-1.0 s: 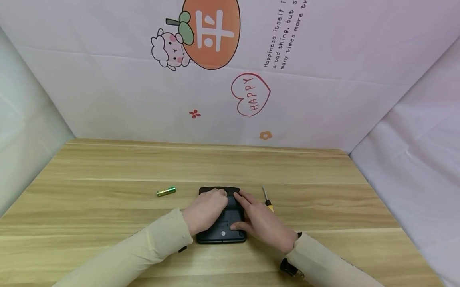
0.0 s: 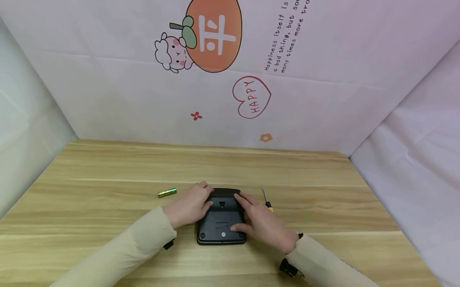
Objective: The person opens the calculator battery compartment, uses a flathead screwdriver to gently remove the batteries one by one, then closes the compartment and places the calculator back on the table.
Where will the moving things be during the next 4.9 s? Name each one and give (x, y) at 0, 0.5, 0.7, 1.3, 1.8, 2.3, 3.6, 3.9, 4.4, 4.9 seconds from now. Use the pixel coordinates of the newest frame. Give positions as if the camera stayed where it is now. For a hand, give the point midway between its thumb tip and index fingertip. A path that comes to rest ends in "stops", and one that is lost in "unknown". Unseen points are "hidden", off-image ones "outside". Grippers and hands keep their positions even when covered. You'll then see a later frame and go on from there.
black desktop calculator: (221, 217) (221, 217) (221, 217) (221, 217) (222, 216) (223, 214) (218, 212) (218, 211) (217, 208) (217, 206)
left hand: (219, 198) (210, 198) (209, 199) (210, 200) (211, 197) (212, 192) (216, 192) (217, 194) unknown
right hand: (237, 211) (238, 211) (238, 210) (236, 211) (237, 210) (235, 208) (228, 204) (228, 204) (229, 201) (229, 200)

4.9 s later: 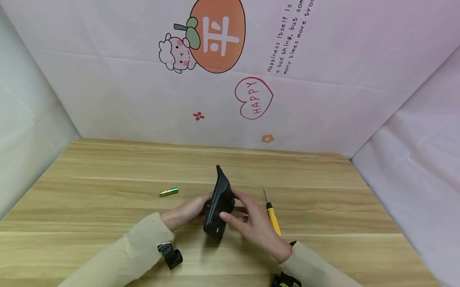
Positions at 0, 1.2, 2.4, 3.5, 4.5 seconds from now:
left hand: (224, 198) (232, 198) (222, 195) (216, 195) (213, 197)
right hand: (230, 200) (234, 192) (241, 193) (250, 193) (250, 195)

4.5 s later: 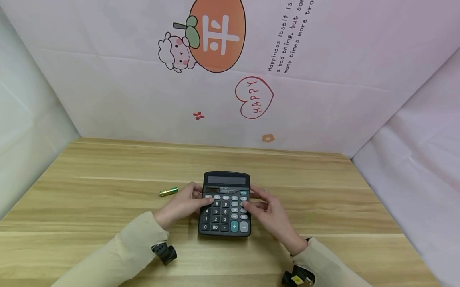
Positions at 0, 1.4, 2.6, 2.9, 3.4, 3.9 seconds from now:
right hand: (250, 195) (248, 202) stops

